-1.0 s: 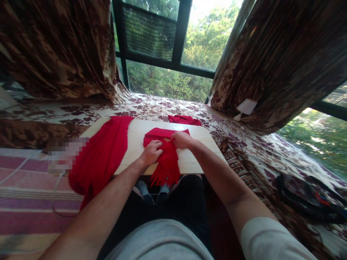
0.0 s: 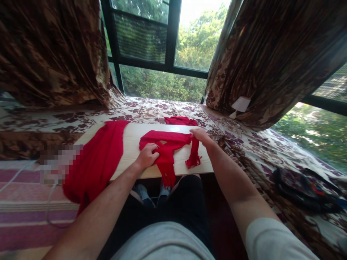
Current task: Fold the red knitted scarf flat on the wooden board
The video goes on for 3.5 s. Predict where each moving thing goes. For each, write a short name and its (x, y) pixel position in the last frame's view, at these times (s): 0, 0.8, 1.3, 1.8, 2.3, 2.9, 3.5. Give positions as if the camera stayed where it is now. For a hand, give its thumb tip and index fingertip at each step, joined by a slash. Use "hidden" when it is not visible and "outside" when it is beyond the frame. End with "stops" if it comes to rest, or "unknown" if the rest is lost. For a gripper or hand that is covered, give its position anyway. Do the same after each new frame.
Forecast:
left hand: (157, 153)/(158, 154) (161, 158)/(160, 154) (162, 156)/(162, 156) (163, 156)/(159, 143) (163, 153)/(155, 137) (158, 149)/(156, 140) (153, 150)/(155, 146)
right hand: (190, 131)/(190, 135) (163, 143)/(160, 142) (173, 129)/(171, 124) (186, 120)/(185, 120) unknown

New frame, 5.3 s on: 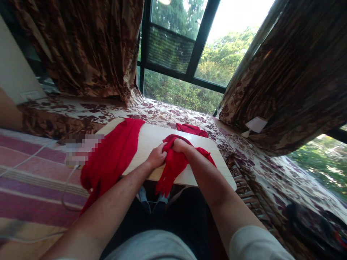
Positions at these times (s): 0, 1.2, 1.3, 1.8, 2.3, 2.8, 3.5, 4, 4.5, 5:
red knitted scarf: (175, 157) (171, 146) (172, 147) (178, 145) (183, 148) (177, 148) (180, 147) stops
left hand: (166, 152)/(168, 143) (168, 146)/(165, 140) (170, 149)/(166, 140) (171, 150)/(170, 143) (171, 157)/(172, 147) (166, 153)/(167, 149) (159, 147)/(157, 144) (156, 147)/(156, 143) (158, 146)/(156, 143) (179, 137)/(180, 144)
right hand: (169, 148)/(168, 147) (174, 132)/(174, 129) (173, 132)/(174, 130) (197, 124)/(197, 125) (204, 142)/(205, 140) (186, 148)/(189, 137) (197, 158)/(191, 147) (199, 155)/(191, 144) (198, 151)/(192, 149) (192, 145)/(184, 140)

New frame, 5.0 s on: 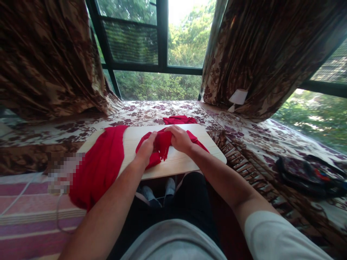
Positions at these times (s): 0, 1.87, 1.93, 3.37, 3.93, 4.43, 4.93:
red knitted scarf: (164, 140) (142, 145) (141, 145) (158, 123) (169, 134) (168, 137) (174, 134)
right hand: (173, 136)/(164, 133) (159, 147)/(153, 132) (159, 146)/(157, 132) (197, 102)/(194, 97) (183, 112)/(184, 113) (175, 129)/(176, 125) (158, 145)/(158, 144)

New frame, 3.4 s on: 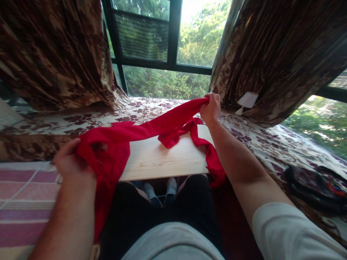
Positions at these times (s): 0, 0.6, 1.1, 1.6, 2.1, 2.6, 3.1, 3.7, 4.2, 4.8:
red knitted scarf: (168, 122) (177, 133) (175, 137) (181, 134) (173, 135) (177, 134) (176, 135) (174, 135) (174, 134) (170, 137)
left hand: (85, 139)/(91, 136) (125, 151)/(123, 154) (137, 179)/(136, 180) (141, 154)/(144, 150) (145, 157)/(148, 152) (150, 149)/(149, 145) (156, 146)/(156, 143) (154, 146)/(153, 143) (146, 144)/(139, 137) (148, 143)/(147, 142)
right hand: (209, 102)/(206, 97) (192, 112)/(193, 114) (182, 129)/(183, 125) (164, 144)/(164, 143) (177, 143)/(179, 143) (184, 142)/(186, 143) stops

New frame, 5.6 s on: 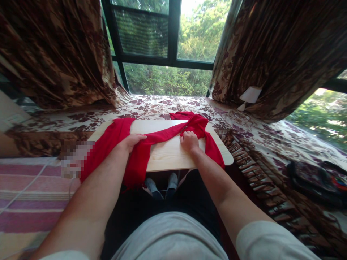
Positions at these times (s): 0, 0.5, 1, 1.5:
right hand: (182, 137)/(184, 137) (182, 137)/(184, 137) (182, 137)/(182, 138) (164, 147)/(158, 142)

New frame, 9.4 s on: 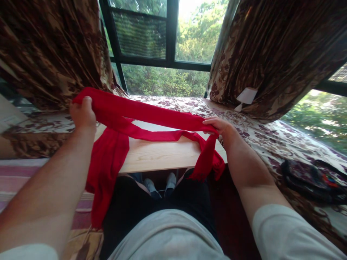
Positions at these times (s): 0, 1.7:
red knitted scarf: (146, 114) (151, 145)
left hand: (89, 99)/(93, 102) (116, 131)/(113, 128)
right hand: (201, 124)/(203, 125) (184, 151)/(183, 146)

